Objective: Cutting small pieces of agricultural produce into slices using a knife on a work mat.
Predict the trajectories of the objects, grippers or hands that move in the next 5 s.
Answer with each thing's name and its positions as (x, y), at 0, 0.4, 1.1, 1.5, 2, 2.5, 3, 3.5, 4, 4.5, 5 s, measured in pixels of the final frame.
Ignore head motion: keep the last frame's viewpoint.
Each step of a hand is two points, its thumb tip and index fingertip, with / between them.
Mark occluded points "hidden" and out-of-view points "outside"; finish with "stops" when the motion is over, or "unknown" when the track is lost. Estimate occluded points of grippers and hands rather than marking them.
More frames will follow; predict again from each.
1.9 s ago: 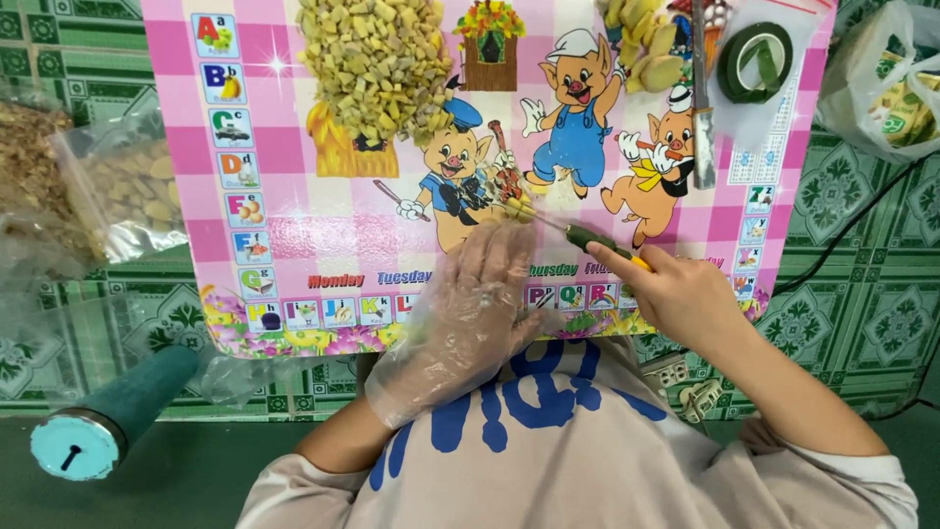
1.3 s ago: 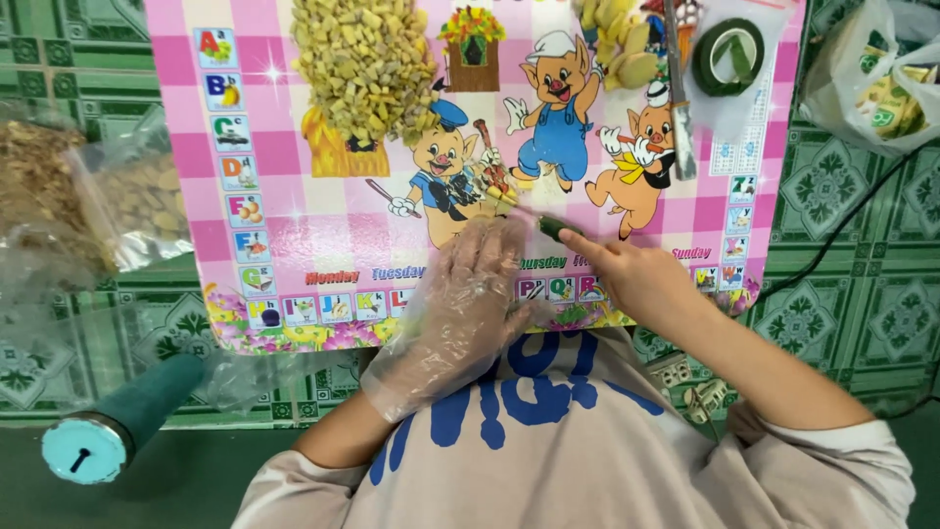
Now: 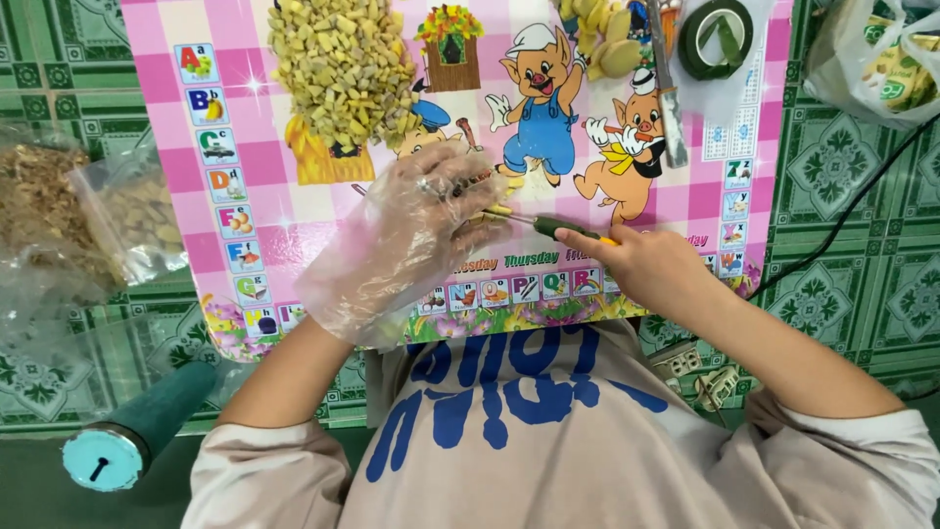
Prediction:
knife with yellow handle: (567, 231) (563, 235) (559, 232) (570, 233) (616, 248) (590, 245) (582, 235) (581, 231) (566, 255) (580, 234) (577, 244)
green tape wrapping: (549, 226) (548, 231) (542, 227) (554, 228) (597, 242) (571, 242) (564, 233) (564, 229) (546, 246) (563, 230) (558, 239)
small bunch of cut ginger pieces: (496, 213) hidden hidden hidden (487, 210) (489, 217) (488, 218) (490, 218) (480, 218) (482, 222) (477, 225)
left hand: (514, 231)/(494, 199) (524, 228)/(502, 204) (522, 219)/(502, 205) (509, 213)/(493, 206) (494, 242)/(498, 177) (480, 242)/(493, 182) (476, 241)/(487, 193) (480, 239)/(491, 194) (485, 235)/(490, 192) (493, 240)/(492, 200) (493, 233)/(491, 198)
right hand: (612, 249)/(561, 229) (612, 255)/(562, 234) (597, 255)/(553, 234) (615, 255)/(568, 230) (673, 291)/(610, 240) (649, 279)/(585, 237) (660, 261)/(575, 229) (656, 258)/(577, 225) (625, 276)/(550, 248) (613, 250)/(575, 224) (608, 262)/(566, 230)

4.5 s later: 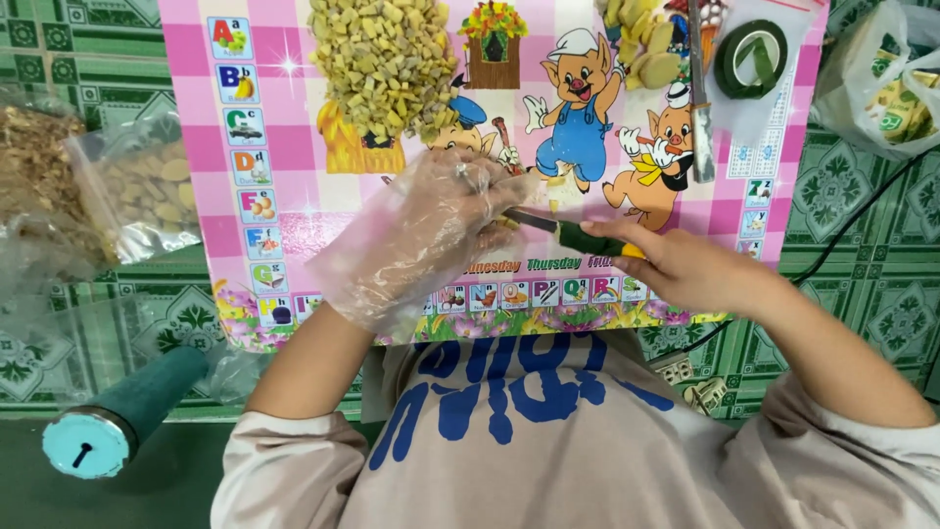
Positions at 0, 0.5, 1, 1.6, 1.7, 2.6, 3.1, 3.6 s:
knife with yellow handle: (593, 240) (589, 250) (584, 237) (621, 247) (622, 247) outside outside (747, 39)
green tape wrapping: (577, 235) (571, 244) (567, 230) (603, 243) (603, 243) hidden hidden (753, 13)
left hand: (514, 240)/(517, 200) (515, 234)/(516, 198) (510, 240)/(508, 209) (490, 233)/(512, 185) (487, 234)/(512, 188) (507, 205)/(507, 184) (506, 211)/(508, 192) (511, 216)/(504, 219)
right hand: (626, 257)/(589, 230) (619, 269)/(579, 235) (611, 264)/(577, 232) (672, 282)/(619, 244) (672, 283)/(620, 244) outside outside (718, 91)/(697, 68)

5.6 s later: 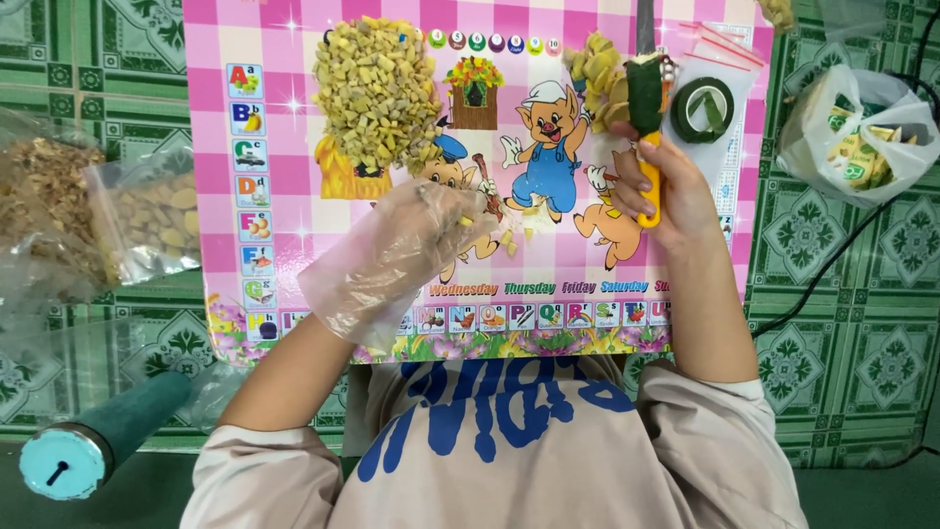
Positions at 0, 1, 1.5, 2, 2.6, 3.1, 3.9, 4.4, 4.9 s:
knife with yellow handle: (646, 112) (629, 115) (629, 117) (626, 117) (625, 120) (612, 133) (549, 225) (560, 221) (542, 277)
green tape wrapping: (645, 93) (624, 99) (625, 101) (623, 102) (621, 104) (607, 118) (544, 221) (555, 215) (539, 274)
small bunch of cut ginger pieces: (467, 222) (460, 199) (474, 195) (403, 143) hidden hidden hidden hidden hidden
left hand: (482, 225)/(470, 206) (485, 205)/(487, 221) (448, 195)/(473, 173) (429, 138)/(416, 172) (379, 136)/(382, 132) (439, 186)/(450, 175) (508, 203)/(530, 193) (499, 204)/(511, 181) (472, 268)/(466, 221)
right hand: (644, 145)/(618, 123) (631, 154)/(610, 132) (630, 156)/(603, 134) (628, 157)/(601, 136) (626, 160)/(600, 135) (625, 162)/(593, 142) (568, 263)/(555, 258) (578, 237)/(550, 233) (579, 316)/(551, 269)

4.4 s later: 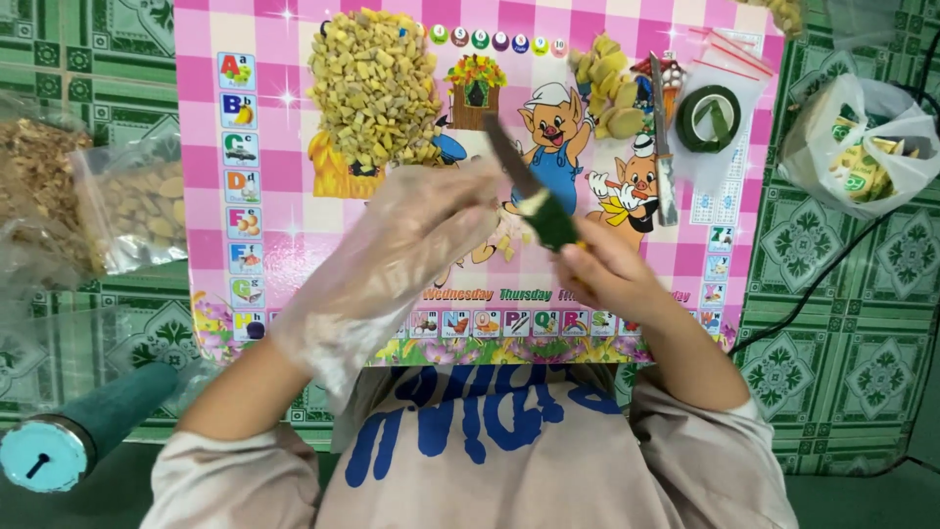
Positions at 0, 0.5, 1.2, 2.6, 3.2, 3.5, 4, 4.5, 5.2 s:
knife with yellow handle: (554, 226) (533, 281) (529, 284) (540, 285) (581, 288) (555, 280) (623, 247) (615, 164) (631, 157)
green tape wrapping: (549, 220) (530, 278) (521, 277) (530, 279) (570, 282) (544, 274) (616, 240) (610, 158) (623, 148)
left hand: (493, 217)/(506, 188) (462, 274)/(458, 226) (455, 269)/(448, 202) (473, 263)/(491, 202) (466, 247)/(484, 207) (471, 261)/(488, 199) (461, 241)/(472, 219) (424, 196)/(447, 177) (510, 287)/(537, 225)
right hand: (571, 244)/(543, 238) (569, 322)/(542, 275) (554, 316)/(524, 277) (574, 316)/(539, 275) (623, 327)/(577, 277) (594, 314)/(551, 272) (657, 285)/(630, 239) (635, 199)/(621, 150) (643, 188)/(637, 134)

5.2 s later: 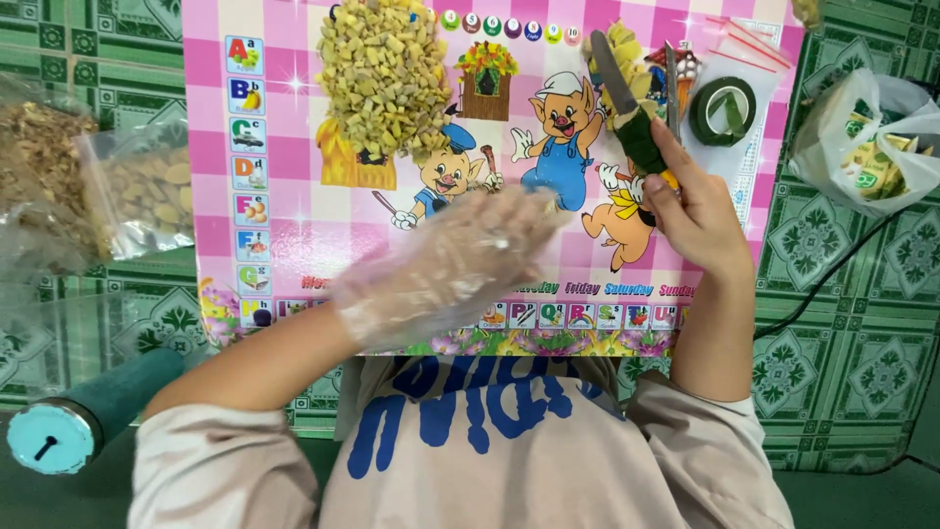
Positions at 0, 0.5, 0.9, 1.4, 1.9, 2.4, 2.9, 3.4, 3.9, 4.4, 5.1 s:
knife with yellow handle: (646, 147) (605, 169) (551, 195) (561, 190) (585, 195) (561, 184) (539, 193) (559, 191) (548, 188) (540, 204) (584, 220)
green tape wrapping: (639, 138) (601, 159) (550, 186) (550, 169) (575, 181) (554, 164) (531, 176) (559, 170) (542, 165) (505, 162) (528, 184)
left hand: (523, 277)/(551, 215) (511, 160)/(541, 113) (581, 201)/(586, 187) (559, 201)/(580, 197) (552, 189)/(537, 221) (579, 203)/(574, 218) (543, 206)/(571, 192) (560, 229)/(566, 227) (564, 198)/(572, 199) (555, 186)/(548, 183) (567, 195)/(562, 180)
right hand: (658, 179)/(653, 124) (690, 186)/(635, 117) (618, 219)/(578, 142) (587, 231)/(576, 151) (618, 226)/(580, 159) (584, 222)/(601, 146) (566, 229)/(590, 160) (582, 225)/(595, 152) (575, 224)/(567, 157) (579, 237)/(563, 169) (624, 239)/(586, 174)

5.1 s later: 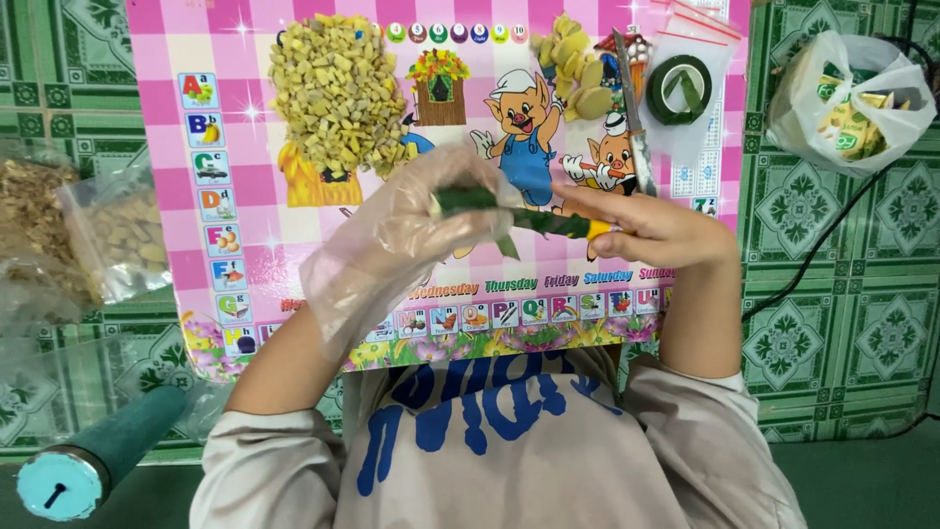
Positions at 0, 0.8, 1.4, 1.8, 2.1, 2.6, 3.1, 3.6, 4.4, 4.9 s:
knife with yellow handle: (551, 222) (598, 218) (593, 206) (587, 190) (587, 196) (616, 132) (543, 159) (524, 160) (566, 139) (554, 159)
green tape wrapping: (467, 200) (466, 195) (415, 171) (357, 134) (317, 118) (365, 219) (497, 198) (492, 204) (480, 220) (478, 217)
left hand: (505, 207)/(503, 192) (471, 202)/(489, 184) (413, 166)/(422, 153) (359, 104)/(392, 114) (281, 98)/(285, 91) (385, 226)/(391, 217) (557, 214)/(543, 167) (537, 177)/(546, 181) (512, 189)/(521, 190) (478, 187)/(502, 180)
right hand: (592, 237)/(548, 176) (641, 239)/(600, 198) (636, 238)/(598, 198) (628, 223)/(597, 193) (634, 227)/(609, 207) (642, 178)/(598, 161) (577, 203)/(541, 178) (556, 201)/(548, 158) (573, 193)/(562, 183) (553, 203)/(548, 174)

